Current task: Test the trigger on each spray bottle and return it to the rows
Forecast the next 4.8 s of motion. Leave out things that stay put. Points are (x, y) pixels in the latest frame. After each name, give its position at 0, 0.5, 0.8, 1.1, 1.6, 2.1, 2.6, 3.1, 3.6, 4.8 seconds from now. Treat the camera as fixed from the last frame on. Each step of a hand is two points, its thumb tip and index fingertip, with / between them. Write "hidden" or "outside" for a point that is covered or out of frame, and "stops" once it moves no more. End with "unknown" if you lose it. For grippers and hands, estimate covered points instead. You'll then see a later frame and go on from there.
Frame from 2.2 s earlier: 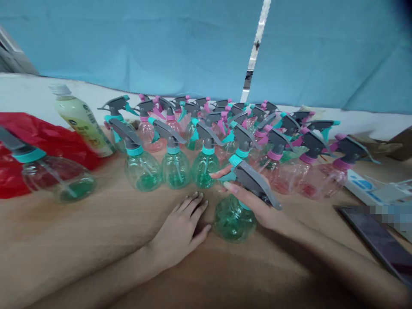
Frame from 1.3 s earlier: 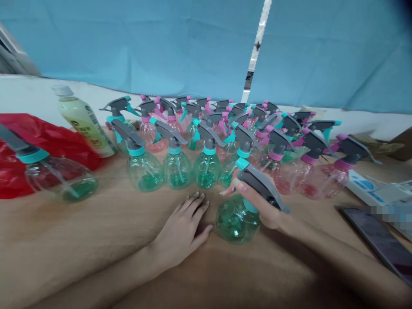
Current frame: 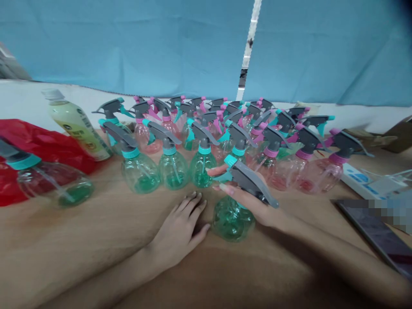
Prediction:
right hand: (223, 190)/(215, 174) (222, 190)/(214, 173) (224, 189)/(215, 177) (223, 185)/(217, 183) (225, 186)/(224, 189) (224, 188)/(216, 173) (223, 188)/(215, 173) (223, 190)/(216, 172) (224, 189)/(216, 175) (225, 189)/(219, 184)

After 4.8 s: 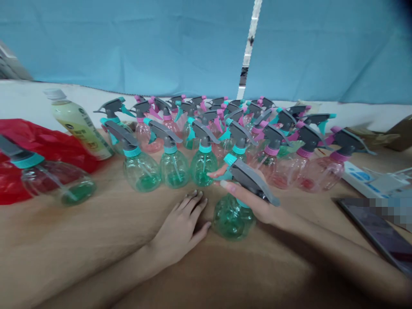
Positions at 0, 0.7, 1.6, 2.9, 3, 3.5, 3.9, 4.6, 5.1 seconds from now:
green spray bottle with grey and teal trigger: (236, 204) (235, 204) (235, 203) (237, 205) (237, 205) (237, 207) (239, 209) (188, 216) (94, 235)
left hand: (208, 223)/(208, 201) (209, 223)/(207, 200) (209, 223)/(207, 200) (209, 222)/(207, 200) (209, 223)/(207, 200) (208, 222)/(208, 200) (209, 228)/(213, 204) (186, 245)/(178, 209) (113, 251)/(83, 221)
right hand: (225, 186)/(219, 182) (224, 186)/(218, 169) (224, 188)/(219, 169) (225, 184)/(227, 187) (225, 184)/(233, 191) (224, 188)/(220, 181) (225, 190)/(219, 174) (156, 201)/(159, 185) (6, 246)/(46, 219)

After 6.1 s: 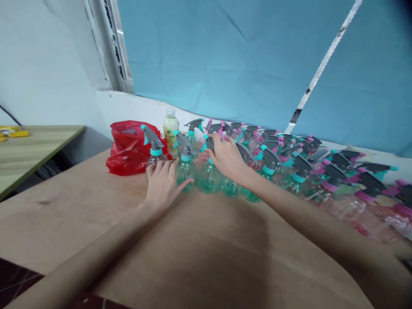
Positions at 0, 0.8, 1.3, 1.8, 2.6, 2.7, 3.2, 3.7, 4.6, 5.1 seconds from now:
green spray bottle with grey and teal trigger: (209, 170) (215, 199) (268, 228) (277, 229) (287, 224) stops
left hand: (193, 178)/(180, 158) (225, 220)/(212, 185) (295, 263)/(281, 218) (293, 261)/(279, 213) (269, 245)/(261, 216) (267, 243)/(261, 215) (259, 232)/(261, 216) stops
right hand: (211, 148)/(210, 137) (220, 178)/(220, 161) (296, 238)/(283, 192) (300, 206)/(290, 198) (295, 197)/(291, 200) (296, 196)/(290, 199) (296, 199)/(287, 183) (294, 199)/(287, 183) (292, 198)/(287, 187) (300, 197)/(293, 198)

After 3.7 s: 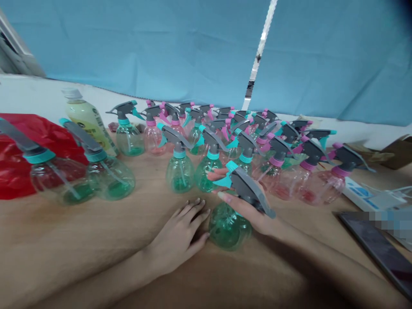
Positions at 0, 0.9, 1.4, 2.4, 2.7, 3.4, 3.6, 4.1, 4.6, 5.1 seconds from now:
right hand: (221, 199)/(213, 179) (220, 197)/(216, 183) (226, 195)/(223, 195) (223, 200)/(217, 186) (224, 199)/(219, 185) (224, 199)/(219, 186) (224, 200)/(218, 185) (223, 198)/(218, 186) (227, 194)/(228, 200) (224, 199)/(219, 190)

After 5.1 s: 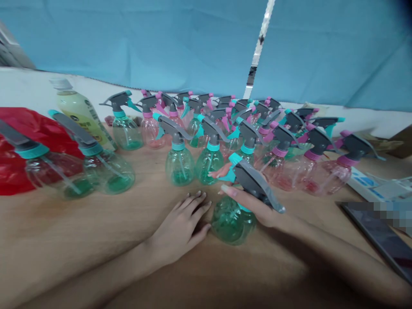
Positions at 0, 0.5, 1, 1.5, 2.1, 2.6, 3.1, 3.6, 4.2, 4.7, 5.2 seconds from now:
right hand: (224, 191)/(219, 182) (223, 192)/(219, 180) (223, 192)/(218, 180) (224, 192)/(219, 179) (226, 190)/(221, 184) (229, 185)/(232, 193) (224, 188)/(222, 179) (224, 190)/(222, 179) (225, 190)/(222, 180) (224, 189)/(222, 180) (226, 189)/(222, 184)

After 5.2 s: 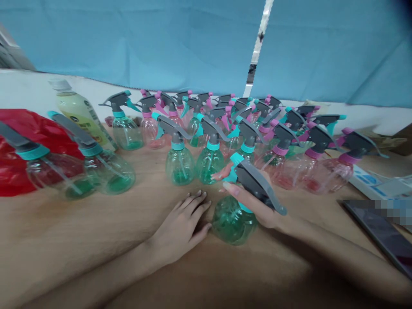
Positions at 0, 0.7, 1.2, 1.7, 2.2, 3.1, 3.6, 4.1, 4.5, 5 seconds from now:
green spray bottle with grey and teal trigger: (236, 208) (235, 210) (231, 208) (218, 217) (164, 215) (139, 174) (140, 169) stops
green spray bottle with grey and teal trigger: (180, 160) (180, 160) (180, 160) (180, 160) (180, 160) (180, 160) (180, 160) (180, 160) (177, 162) (177, 168)
left hand: (210, 224)/(214, 202) (209, 223)/(211, 202) (207, 225)/(208, 205) (178, 240)/(181, 215) (125, 256)/(133, 226) (127, 234)/(132, 212) (127, 234)/(133, 211) (138, 229)/(145, 206) (154, 215)/(159, 201) (159, 219)/(164, 204)
right hand: (226, 188)/(222, 184) (224, 191)/(217, 180) (222, 207)/(222, 178) (210, 243)/(220, 201) (150, 243)/(165, 195) (113, 186)/(147, 158) (116, 174)/(148, 149) (161, 181)/(168, 168) (173, 166)/(186, 145) (163, 170)/(184, 153)

